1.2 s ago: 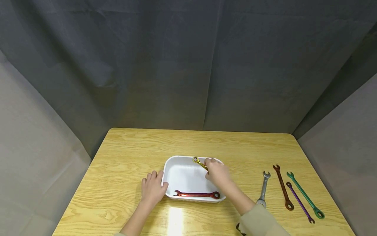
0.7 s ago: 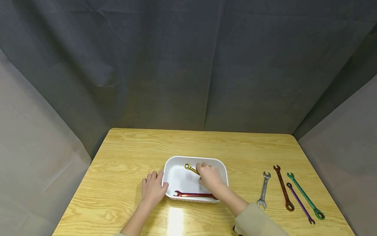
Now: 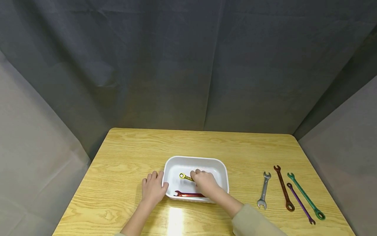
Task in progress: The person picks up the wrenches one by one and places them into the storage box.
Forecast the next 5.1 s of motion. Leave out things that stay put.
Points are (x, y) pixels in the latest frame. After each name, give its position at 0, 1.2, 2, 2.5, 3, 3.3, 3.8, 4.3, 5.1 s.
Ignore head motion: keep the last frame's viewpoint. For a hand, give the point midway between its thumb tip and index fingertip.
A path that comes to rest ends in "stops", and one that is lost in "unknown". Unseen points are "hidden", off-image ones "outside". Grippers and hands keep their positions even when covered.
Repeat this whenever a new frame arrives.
gold combination wrench: (197, 182) (195, 188) stops
right hand: (201, 179) (197, 186) (196, 188) (197, 188) (196, 187) (195, 186) (195, 178) (200, 169) (216, 160)

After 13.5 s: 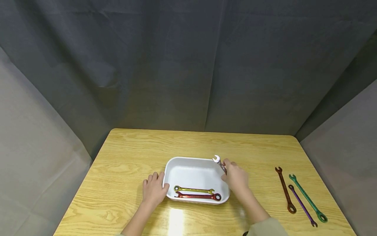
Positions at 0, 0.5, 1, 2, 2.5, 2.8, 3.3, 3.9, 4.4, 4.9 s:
silver open-end wrench: hidden (219, 174) (213, 173) (204, 174) (202, 177) (203, 180) (203, 181) (202, 182) stops

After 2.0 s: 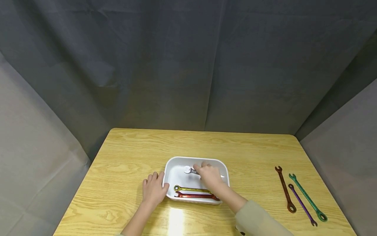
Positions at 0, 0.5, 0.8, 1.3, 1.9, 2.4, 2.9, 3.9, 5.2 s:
silver open-end wrench: (204, 174) (202, 176) (203, 179) (203, 181) (202, 182) stops
right hand: (205, 171) (202, 173) (203, 176) (202, 178) (202, 179) (203, 182) (204, 182) (204, 176) (221, 162)

